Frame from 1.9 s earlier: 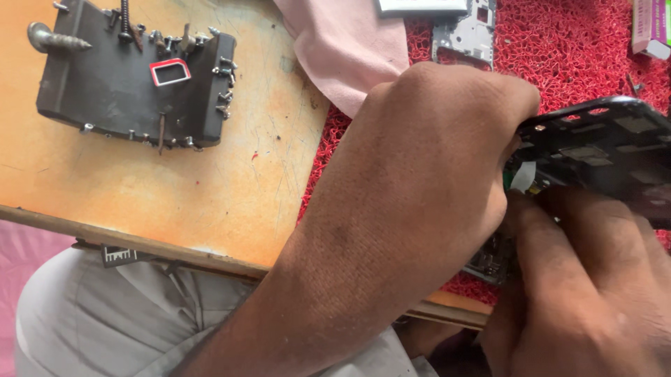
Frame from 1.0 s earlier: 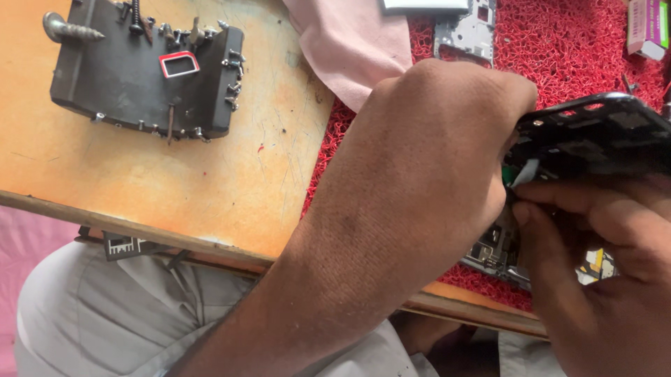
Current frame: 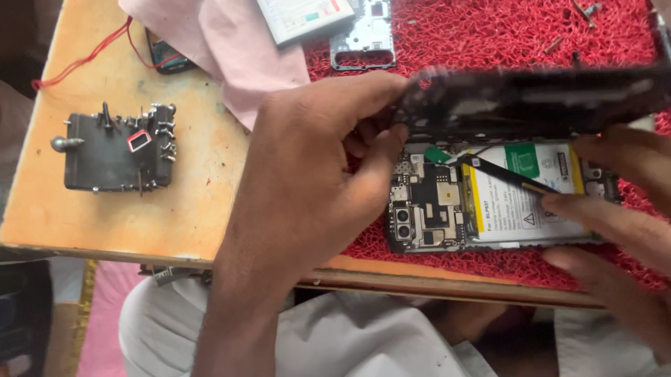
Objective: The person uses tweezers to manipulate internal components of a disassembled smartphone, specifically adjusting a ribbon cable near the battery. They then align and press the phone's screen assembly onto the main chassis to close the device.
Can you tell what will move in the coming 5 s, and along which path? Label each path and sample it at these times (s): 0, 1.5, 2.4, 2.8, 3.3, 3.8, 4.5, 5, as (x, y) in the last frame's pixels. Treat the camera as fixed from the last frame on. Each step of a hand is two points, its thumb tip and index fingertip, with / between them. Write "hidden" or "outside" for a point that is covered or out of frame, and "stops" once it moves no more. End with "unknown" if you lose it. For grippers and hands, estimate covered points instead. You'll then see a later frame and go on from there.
dark glossy phone cover panel: (535, 103) (494, 90) (499, 136) (485, 127) (482, 125) (480, 120) (477, 113) (484, 113)
open smartphone chassis with battery: (503, 197) (485, 178) (459, 205) stops
left hand: (399, 128)/(417, 92) (459, 168)/(426, 104) (426, 178)/(450, 128) (422, 167)/(443, 127) (420, 170)/(441, 127) unknown
right hand: (554, 257)/(552, 196) (486, 193)/(489, 146) (498, 197)/(480, 152) (503, 209)/(479, 170) (502, 216)/(475, 177) (499, 219)/(473, 184) (478, 215)/(487, 202) outside/(444, 41)

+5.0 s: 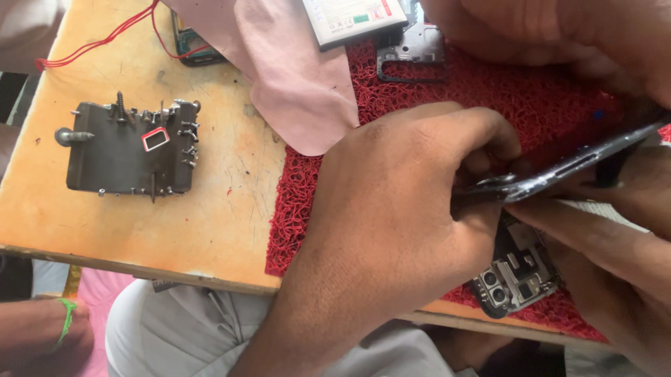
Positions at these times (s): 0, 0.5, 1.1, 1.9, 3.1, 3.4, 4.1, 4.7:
dark glossy phone cover panel: (575, 152) (571, 149) (571, 152) (568, 151) (623, 145) (616, 141) (609, 141) (616, 143)
left hand: (477, 197)/(503, 157) (474, 196)/(499, 156) (473, 199)/(499, 156) (484, 197)/(496, 156) (523, 225)/(508, 208) (509, 213)/(486, 219) (506, 219)/(479, 224) (511, 231)/(498, 218)
right hand: outside/(503, 56) (526, 174)/(522, 153) (548, 259)/(534, 202) (518, 206)/(520, 177) (553, 246)/(534, 189) (559, 231)/(533, 190) (535, 207)/(540, 178) (531, 208)/(572, 176)

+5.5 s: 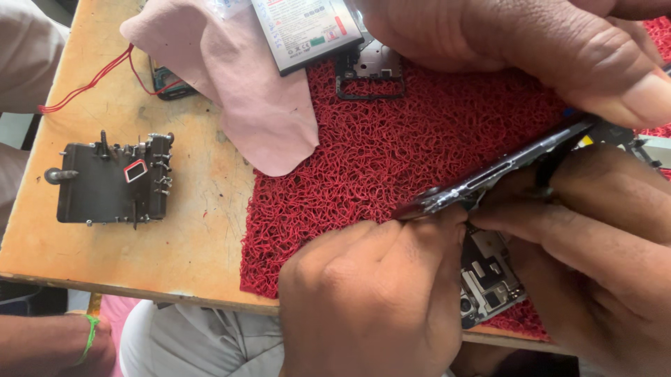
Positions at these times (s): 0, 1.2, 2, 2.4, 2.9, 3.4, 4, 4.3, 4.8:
dark glossy phone cover panel: (539, 147) (538, 160) (555, 152) (557, 153) (561, 149) stops
left hand: (456, 233)/(444, 225) (447, 264)/(446, 228) (450, 258)/(449, 230) (444, 269)/(455, 221) (443, 268)/(455, 220) (448, 264)/(460, 222) (444, 261)/(452, 229) (442, 266)/(459, 224) (446, 258)/(438, 227)
right hand: (510, 234)/(493, 201) (518, 241)/(496, 201) (510, 264)/(500, 208) (502, 266)/(505, 216) (543, 268)/(511, 223) (515, 262)/(504, 212) (513, 272)/(501, 211) (516, 277)/(497, 213) (512, 280)/(487, 216)

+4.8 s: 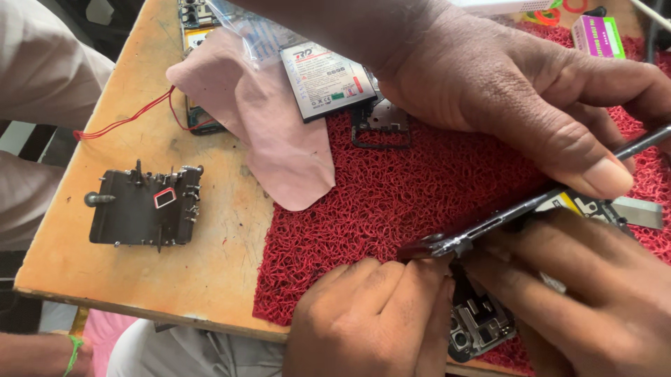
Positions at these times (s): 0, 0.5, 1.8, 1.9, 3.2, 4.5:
dark glossy phone cover panel: (539, 200) (536, 196) (540, 189) (543, 188) (545, 203) (519, 219)
open smartphone chassis with battery: (498, 304) (498, 304) (498, 304) (498, 304) (515, 279) (499, 285)
left hand: (442, 288)/(435, 260) (435, 294)/(438, 253) (440, 298)/(437, 275) (434, 297)/(414, 264) (424, 289)/(399, 190) (431, 273)/(412, 271)
right hand: (498, 312)/(476, 253) (504, 286)/(475, 247) (497, 307)/(483, 257) (511, 308)/(490, 252) (534, 319)/(527, 230) (368, 62)/(344, 59)

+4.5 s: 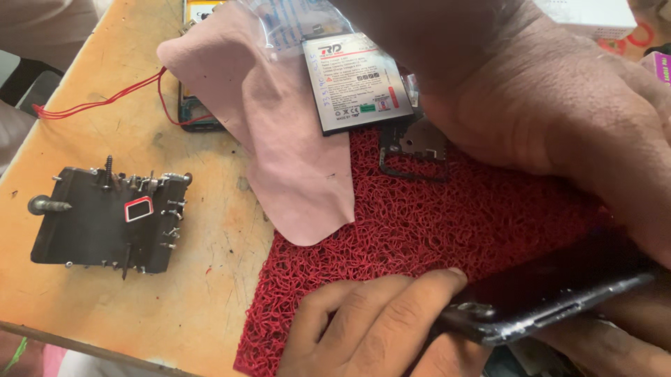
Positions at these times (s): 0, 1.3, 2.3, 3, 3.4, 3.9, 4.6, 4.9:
dark glossy phone cover panel: (566, 285) (572, 266) (585, 253) (580, 238) (585, 233) (594, 239) (600, 241) (608, 241)
left hand: (461, 337)/(441, 335) (465, 344)/(484, 326) (471, 348)/(487, 312) (466, 347)/(485, 313) (466, 360)/(509, 318) outside/(523, 344) (457, 365)/(513, 338) (462, 368)/(515, 345)
right hand: (412, 69)/(381, 59) (470, 151)/(433, 136) (542, 348)/(517, 298) (558, 343)/(522, 290) outside/(529, 301) outside/(542, 319) outside/(559, 338) (565, 354)/(529, 315)

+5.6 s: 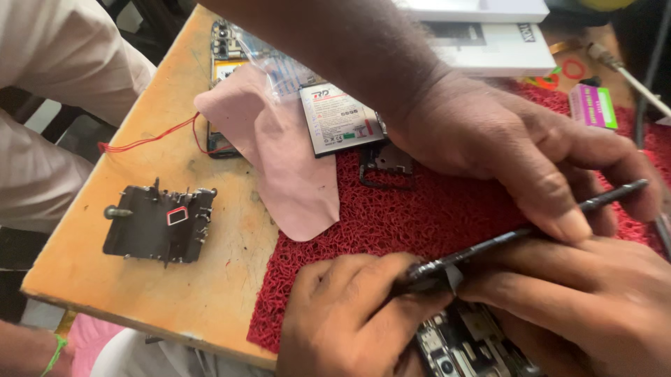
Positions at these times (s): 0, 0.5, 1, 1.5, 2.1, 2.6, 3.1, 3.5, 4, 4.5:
dark glossy phone cover panel: (524, 232) (516, 248) (510, 249) (509, 251) (520, 247) (517, 242) (513, 243) (509, 248) (500, 260) (509, 257)
left hand: (422, 322)/(435, 290) (435, 302)/(404, 306) (427, 297)/(398, 307) (419, 307)/(398, 307) (424, 332)/(426, 308) (424, 352)/(445, 311) outside/(430, 277) outside/(432, 290) outside/(425, 305) outside/(456, 303)
right hand: (499, 323)/(462, 280) (510, 340)/(477, 298) (513, 348)/(489, 307) (545, 356)/(529, 317) (550, 355)/(528, 306) (546, 366)/(535, 313) (567, 369)/(540, 310) (598, 232)/(597, 180) (621, 225)/(617, 205) (589, 215)/(574, 198)

